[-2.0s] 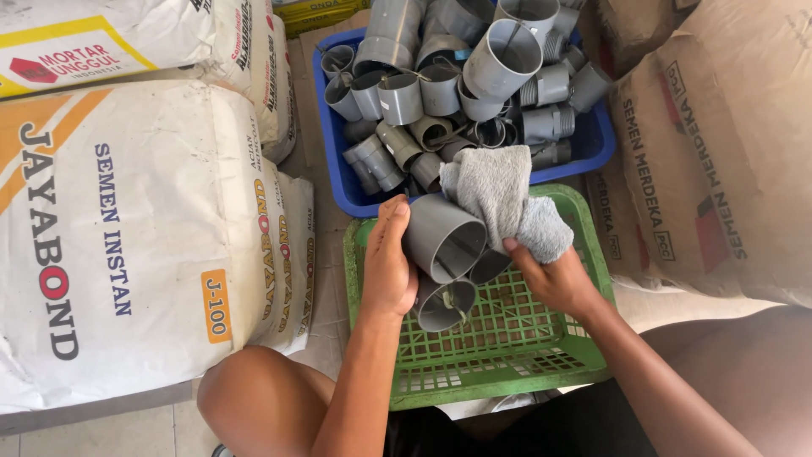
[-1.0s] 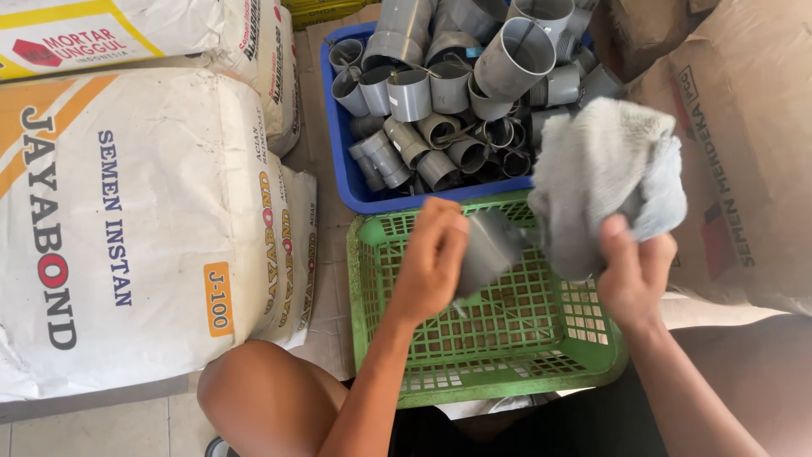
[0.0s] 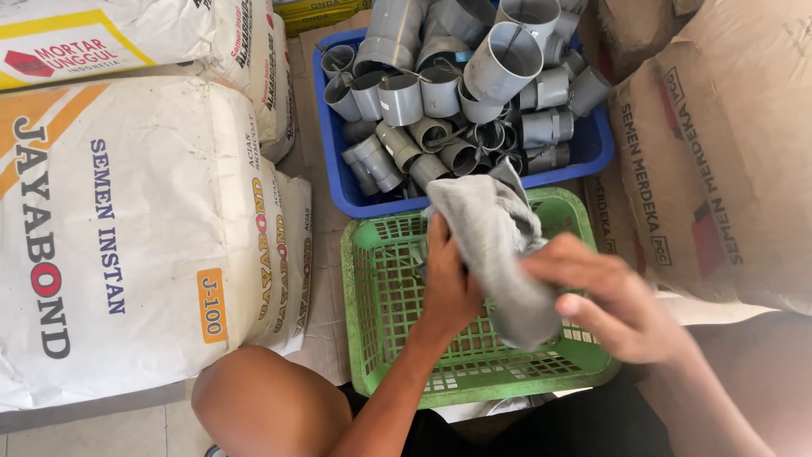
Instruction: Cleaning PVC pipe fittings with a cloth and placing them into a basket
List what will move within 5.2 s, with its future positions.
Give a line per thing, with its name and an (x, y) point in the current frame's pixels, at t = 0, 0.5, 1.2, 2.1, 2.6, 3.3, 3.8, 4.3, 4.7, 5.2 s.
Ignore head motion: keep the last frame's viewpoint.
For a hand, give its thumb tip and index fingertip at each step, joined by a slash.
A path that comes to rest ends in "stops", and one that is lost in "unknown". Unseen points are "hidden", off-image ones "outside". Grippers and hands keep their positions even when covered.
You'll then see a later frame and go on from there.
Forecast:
gray cleaning cloth: (495, 248) (503, 266) (522, 275) (438, 268) (495, 191) (444, 180) (455, 199) (466, 258) (407, 210) (471, 246)
tied bundle of three large gray PVC couplings: (507, 222) (509, 279) (507, 275) (506, 257) (549, 241) (510, 211) (510, 214) (496, 229) (500, 249) (506, 286)
left hand: (488, 246)/(487, 226) (521, 276)/(523, 255) (520, 272)/(499, 287) (405, 195)/(399, 209) (514, 268)/(492, 229) (452, 218)/(443, 195) (481, 239)/(491, 209) (478, 248)/(481, 242) (365, 237)/(369, 228) (449, 247)/(475, 237)
right hand: (563, 305)/(513, 261) (516, 331)/(501, 219) (508, 287)/(530, 272) (531, 253)/(505, 212) (542, 223)/(560, 187) (539, 233)/(575, 187) (545, 231)/(583, 181) (533, 234)/(560, 190) (547, 259)/(551, 181) (550, 288)/(544, 193)

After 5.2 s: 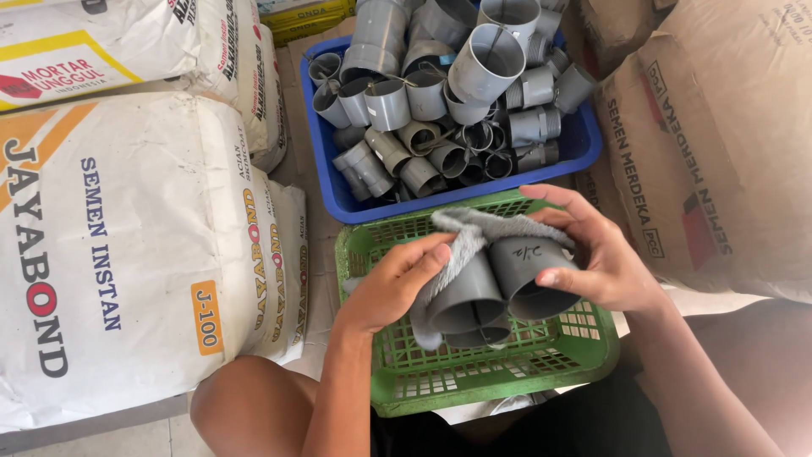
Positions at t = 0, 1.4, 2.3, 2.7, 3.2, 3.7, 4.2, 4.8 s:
gray cleaning cloth: (459, 248) (478, 233) (505, 245) (466, 258) (502, 292) (474, 279) (498, 288) (444, 296)
tied bundle of three large gray PVC couplings: (495, 286) (534, 264) (448, 241) hidden hidden hidden hidden (489, 307)
left hand: (436, 249)/(463, 239) (520, 295)/(517, 293) (423, 241)/(414, 190) (473, 262)/(461, 200) (499, 296)/(494, 271) (443, 212)/(434, 206) (459, 237)/(460, 245) (437, 220)/(447, 241)
right hand: (538, 286)/(528, 192) (545, 240)/(525, 202) (569, 292)/(558, 225) (478, 303)/(497, 206) (543, 278)/(508, 215) (497, 253)/(496, 210) (516, 245)/(535, 260) (561, 190)/(557, 177)

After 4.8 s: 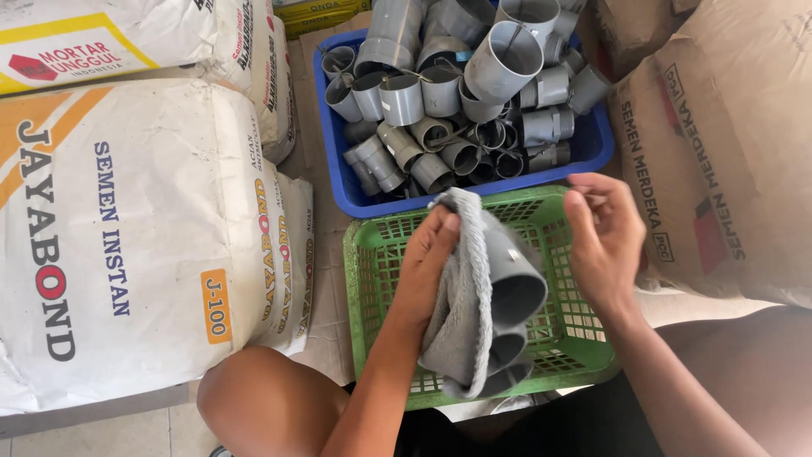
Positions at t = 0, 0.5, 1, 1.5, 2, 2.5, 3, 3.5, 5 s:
gray cleaning cloth: (459, 292) (463, 286) (434, 225) (484, 216) (479, 220) (477, 248) (452, 235) (512, 277) (521, 281)
tied bundle of three large gray PVC couplings: (505, 305) (506, 292) (507, 291) (502, 311) (532, 284) (588, 247) (512, 294) (484, 327) (487, 311)
left hand: (455, 215)/(464, 237) (438, 210)/(444, 233) (418, 249)/(426, 219) (489, 244)/(511, 222) (499, 253)/(515, 230) (490, 269)/(503, 249) (527, 287)/(503, 215) (443, 236)/(483, 237) (453, 225)/(486, 231)
right hand: (578, 191)/(574, 177) (539, 269)/(506, 213) (557, 269)/(544, 195) (525, 260)/(563, 180) (645, 208)/(641, 158) (722, 177)/(687, 142) (570, 245)/(544, 195) (515, 258)/(491, 264) (550, 274)/(511, 252)

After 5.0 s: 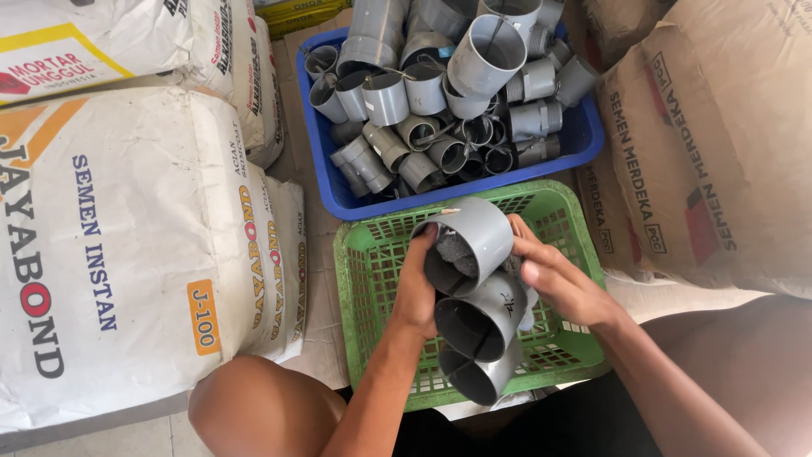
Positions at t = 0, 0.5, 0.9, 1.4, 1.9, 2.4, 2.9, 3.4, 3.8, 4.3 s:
gray cleaning cloth: (510, 279) (533, 290) (551, 246) (458, 233) (458, 230) (524, 255) (455, 249) (571, 217) (464, 231) (513, 281)
tied bundle of three large gray PVC couplings: (477, 311) (482, 318) (427, 269) (472, 312) (420, 271) (458, 307) (431, 281) (435, 295) (467, 304) (418, 265)
left hand: (440, 225)/(474, 230) (465, 235)/(483, 246) (362, 211)/(380, 213) (432, 220)/(423, 204) (343, 215)/(362, 219) (460, 231)/(470, 220) (374, 214)/(387, 217) (422, 235)/(433, 223) (439, 244)/(441, 219) (332, 212)/(352, 214)
right hand: (539, 271)/(500, 250) (532, 310)/(487, 274) (582, 215)/(561, 191) (494, 282)/(456, 239) (482, 284)/(470, 248) (561, 259)/(525, 232) (488, 286)/(461, 260) (647, 231)/(631, 206) (493, 276)/(474, 251) (529, 277)/(502, 260)

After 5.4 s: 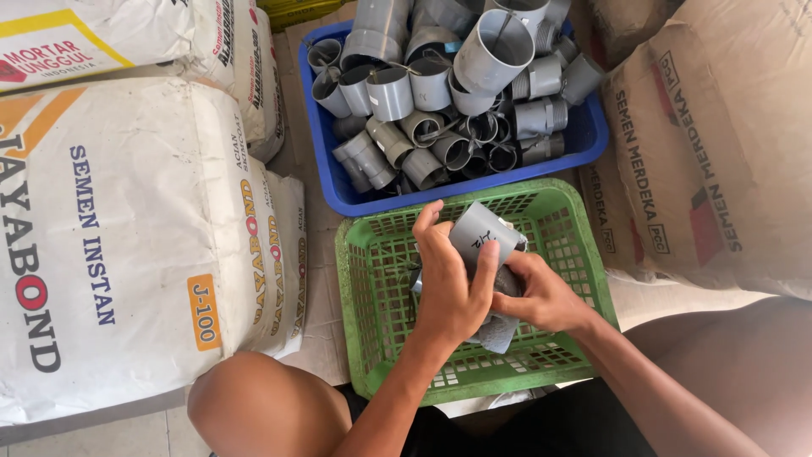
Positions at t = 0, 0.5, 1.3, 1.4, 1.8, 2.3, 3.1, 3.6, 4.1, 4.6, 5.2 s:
gray cleaning cloth: (495, 317) (499, 294) (476, 214) (477, 221) (587, 221) (500, 272) (686, 216) (574, 271) (587, 264) (587, 257) (609, 226)
tied bundle of three large gray PVC couplings: (485, 254) (463, 244) (450, 252) (443, 253) (428, 227) (445, 247) (477, 290) stops
tied string of small gray PVC fittings: (447, 154) (447, 154) (447, 154) (447, 154) (447, 154) (447, 154) (447, 154) (447, 154) (444, 150) (447, 145) (484, 175)
left hand: (491, 248)/(460, 232) (479, 231)/(426, 209) (428, 216)/(441, 212) (425, 214)/(431, 209) (383, 202)/(403, 200) (419, 212)/(427, 211) (452, 229)/(448, 221) (411, 170)/(397, 167) (411, 177)/(401, 177) (406, 189)/(393, 199) (485, 237)/(460, 239)
right hand: (488, 305)/(483, 293) (515, 291)/(506, 281) (496, 284)/(467, 257) (509, 280)/(478, 257) (653, 203)/(648, 139) (515, 295)/(502, 295) (715, 208)/(718, 216) (591, 253)/(557, 232) (591, 256)/(565, 239) (597, 248)/(572, 228) (651, 203)/(621, 157)

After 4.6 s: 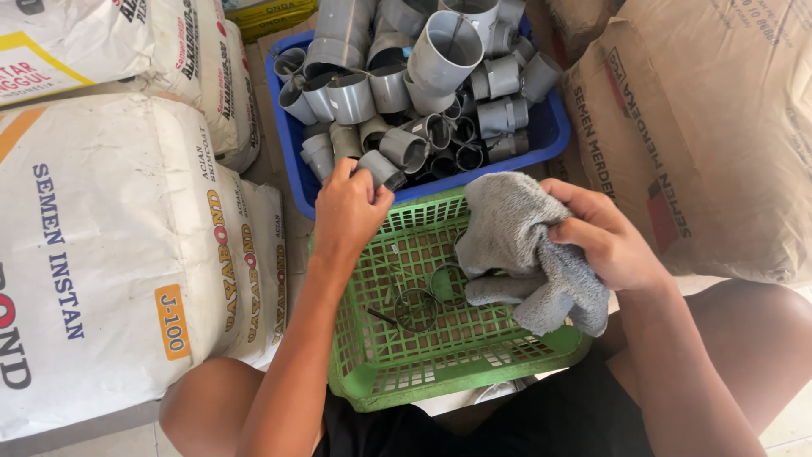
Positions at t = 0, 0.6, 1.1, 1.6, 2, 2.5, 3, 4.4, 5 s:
gray cleaning cloth: (530, 251) (551, 220) (445, 213) (501, 240) (494, 290) (455, 308) (455, 308) (457, 262) (456, 238)
tied string of small gray PVC fittings: (406, 149) (428, 177) (427, 209) (415, 210) (410, 225) (417, 218) (436, 211) (416, 210) (433, 189)
left hand: (375, 193)/(362, 203) (444, 236)/(418, 239) (441, 250)/(432, 234) (396, 232)/(387, 220) (341, 209)/(329, 210) (384, 216)/(364, 189) (435, 224)/(445, 248) (397, 206)/(414, 219) (429, 233)/(431, 274)
right hand: (552, 242)/(528, 224) (598, 196)/(570, 153) (473, 244)/(452, 223) (545, 258)/(548, 259) (457, 316)/(455, 232) (463, 264)/(448, 243) (456, 256)/(451, 238) (467, 288)/(469, 277) (450, 284)/(462, 221)

